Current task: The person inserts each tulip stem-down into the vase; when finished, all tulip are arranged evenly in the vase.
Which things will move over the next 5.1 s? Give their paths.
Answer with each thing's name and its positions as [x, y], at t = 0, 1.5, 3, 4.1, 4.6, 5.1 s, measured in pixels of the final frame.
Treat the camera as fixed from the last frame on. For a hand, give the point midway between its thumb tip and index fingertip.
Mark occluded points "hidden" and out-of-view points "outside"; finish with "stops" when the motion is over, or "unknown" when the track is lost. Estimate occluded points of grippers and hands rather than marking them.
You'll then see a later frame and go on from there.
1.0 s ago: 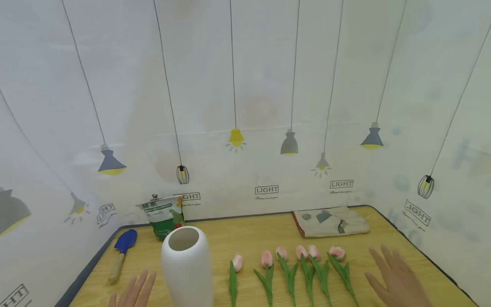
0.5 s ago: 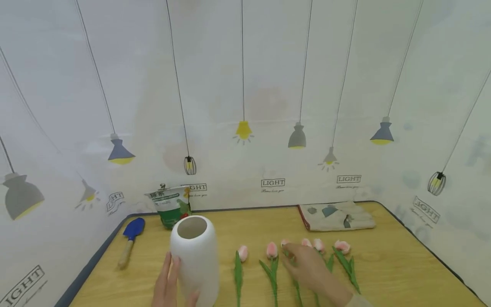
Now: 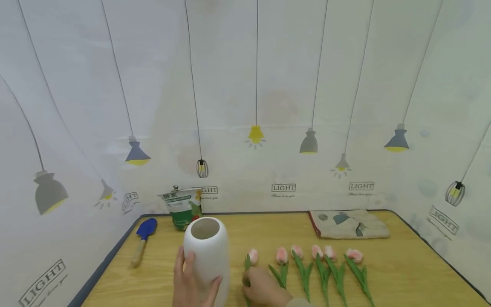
pink tulip: [248, 273] [235, 144] [199, 205] stops
pink tulip: [283, 273] [283, 273] [283, 278] [271, 263] [267, 192] [271, 130]
right hand: [245, 282] [234, 157] [276, 274] [269, 260] [265, 193] [265, 137]

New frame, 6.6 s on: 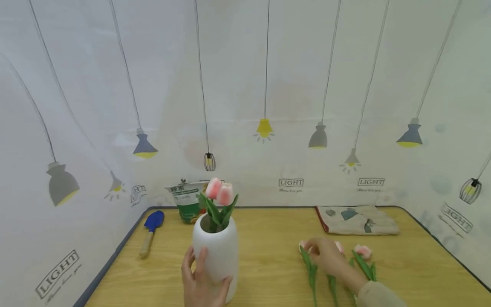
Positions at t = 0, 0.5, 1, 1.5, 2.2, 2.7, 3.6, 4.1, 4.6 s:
pink tulip: [311, 269] [305, 270] [302, 266] [284, 185] [223, 171] [208, 212] stops
pink tulip: [332, 282] [332, 282] [332, 282] [332, 282] [332, 282] [332, 282] [332, 282] [335, 268] [327, 259]
right hand: [304, 247] [299, 271] [296, 264] [278, 189] [223, 184] [215, 230] [319, 257] [325, 274] [318, 263]

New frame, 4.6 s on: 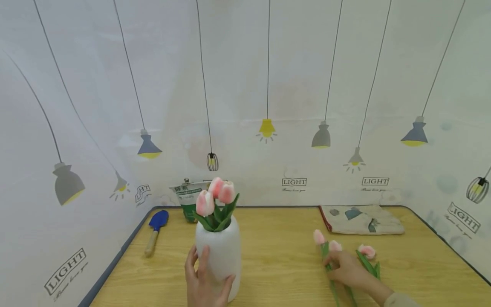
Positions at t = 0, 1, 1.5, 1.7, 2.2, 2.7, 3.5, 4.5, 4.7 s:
pink tulip: [327, 258] [267, 132] [231, 169] [222, 191] [219, 210] [229, 207] stops
pink tulip: [338, 250] [338, 250] [338, 250] [338, 250] [338, 250] [338, 250] [343, 269] [257, 144] [261, 131]
right hand: [321, 263] [265, 146] [234, 183] [227, 209] [224, 224] [283, 226] [336, 277] [256, 162] [257, 145]

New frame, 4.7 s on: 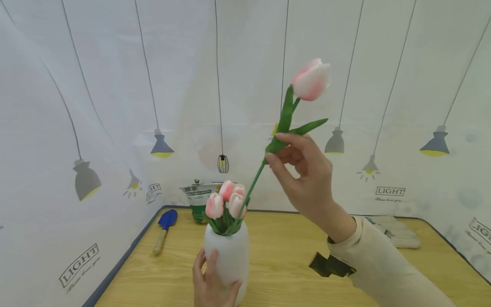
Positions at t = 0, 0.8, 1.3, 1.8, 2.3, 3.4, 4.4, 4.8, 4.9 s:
pink tulip: [281, 139] [231, 192] [227, 214] [223, 219] stops
pink tulip: [384, 276] [384, 276] [384, 276] [384, 276] [391, 287] [330, 203] [270, 152] [262, 172] [266, 163]
right hand: [271, 151] [231, 204] [228, 236] [292, 249] [378, 277] [324, 205] [276, 158] [269, 175] [268, 169]

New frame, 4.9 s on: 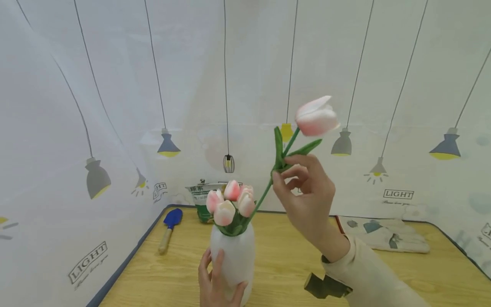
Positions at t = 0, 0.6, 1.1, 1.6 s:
pink tulip: [282, 162] [248, 161] [241, 202] hidden
right hand: [276, 169] [250, 173] [245, 210] unknown

